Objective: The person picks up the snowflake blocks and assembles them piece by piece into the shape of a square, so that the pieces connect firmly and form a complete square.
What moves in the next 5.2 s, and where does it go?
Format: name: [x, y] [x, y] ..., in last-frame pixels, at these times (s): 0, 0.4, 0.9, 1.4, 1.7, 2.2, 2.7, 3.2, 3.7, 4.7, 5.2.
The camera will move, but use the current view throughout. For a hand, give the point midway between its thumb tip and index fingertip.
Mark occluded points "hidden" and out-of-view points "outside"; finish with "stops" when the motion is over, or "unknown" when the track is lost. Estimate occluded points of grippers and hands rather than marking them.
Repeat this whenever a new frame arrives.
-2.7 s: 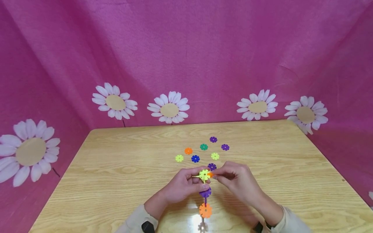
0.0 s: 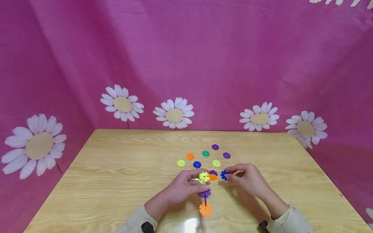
chain of interlocked snowflake blocks: [205, 192] [204, 191] [203, 190] [204, 191] [204, 192] [203, 193] [207, 196] [202, 201] [202, 201] stops
orange snowflake block: [213, 177] [212, 176] [211, 174] [211, 175] [211, 176] [211, 178] [210, 179] [205, 183] stops
blue snowflake block: [225, 175] [223, 175] [221, 175] [220, 176] [220, 177] [219, 179] [218, 178] [212, 183] [210, 182] stops
right hand: [226, 171] [225, 173] [223, 172] [222, 172] [222, 174] [221, 177] [219, 174] [216, 175] [216, 174] [230, 153] [226, 154]

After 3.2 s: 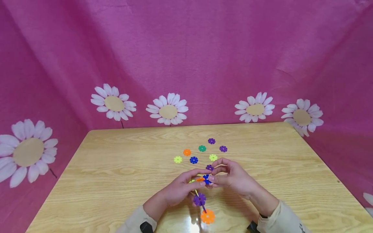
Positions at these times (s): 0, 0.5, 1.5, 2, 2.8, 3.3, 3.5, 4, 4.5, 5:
purple snowflake block: [223, 149] [223, 149] [223, 149] [222, 149] [222, 149] [219, 151] [218, 152] [216, 158] [215, 163] [211, 169]
right hand: [212, 170] [212, 170] [226, 147] [222, 148] [223, 147] [221, 148] [220, 149] [218, 155] [218, 160] [214, 166]

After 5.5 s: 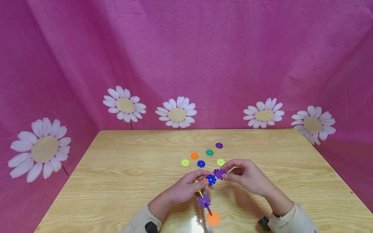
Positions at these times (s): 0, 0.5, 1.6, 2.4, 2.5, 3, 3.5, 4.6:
right hand: [222, 172] [221, 174] [218, 174] [224, 158] [224, 158] [222, 158] [221, 160] [224, 156]

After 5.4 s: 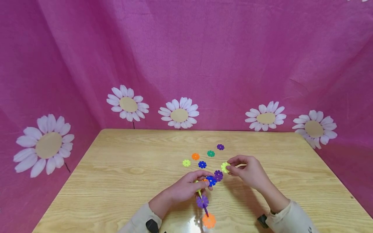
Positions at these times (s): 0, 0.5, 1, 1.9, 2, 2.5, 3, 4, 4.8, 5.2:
chain of interlocked snowflake blocks: [202, 199] [202, 198] [202, 199] [201, 198] [201, 198] [200, 198] [205, 200] [196, 206] [193, 204] [192, 204]
orange snowflake block: [206, 181] [206, 181] [205, 180] [205, 181] [205, 180] [204, 181] [202, 186] [198, 198] [196, 197] hidden
blue snowflake block: [211, 181] [211, 180] [211, 180] [210, 181] [210, 181] [210, 181] [211, 180] [203, 193] [201, 192] [200, 191]
purple snowflake block: [218, 177] [218, 177] [217, 177] [217, 179] [217, 178] [217, 180] [216, 176] [207, 181] [205, 180] [203, 179]
yellow snowflake block: [225, 167] [225, 170] [225, 173] [225, 176] [225, 177] [224, 178] [222, 174] [211, 177] [208, 177] [207, 175]
right hand: [227, 163] [227, 166] [228, 169] [227, 172] [227, 173] [226, 175] [224, 169] [217, 170] [225, 146] [220, 146]

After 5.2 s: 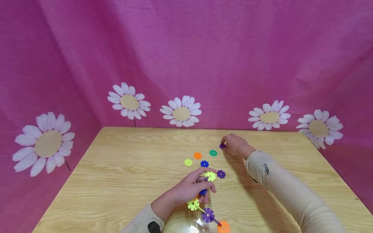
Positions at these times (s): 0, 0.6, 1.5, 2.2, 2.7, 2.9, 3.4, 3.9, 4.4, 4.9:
purple snowflake block: [223, 146] [223, 147] [226, 151] [223, 163] [221, 174] [218, 176] stops
right hand: [223, 146] [224, 146] [228, 149] [225, 161] [223, 171] [220, 173] [218, 176] stops

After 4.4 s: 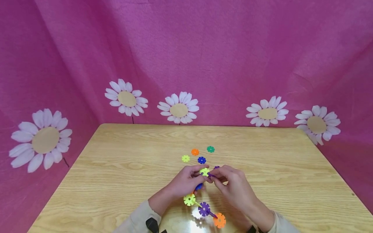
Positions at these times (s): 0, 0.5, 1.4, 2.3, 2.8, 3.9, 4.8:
chain of interlocked snowflake blocks: [191, 200] [195, 200] [210, 211] [206, 208] [205, 207] stops
orange snowflake block: hidden [196, 191] [209, 204] [205, 200] [205, 200] [203, 197] [204, 196]
blue snowflake block: [199, 187] [200, 186] [206, 195] [203, 191] [203, 191] [201, 187] [201, 188]
purple snowflake block: hidden hidden [204, 187] [202, 183] [201, 183] [200, 180] [200, 180]
purple snowflake block: [212, 175] [211, 173] [209, 175] [209, 172] [209, 171] [207, 169] [207, 169]
left hand: [210, 169] [211, 168] [215, 175] [210, 170] [209, 170] stops
right hand: [212, 174] [212, 172] [215, 169] [223, 166] [220, 165] [223, 163] [220, 166]

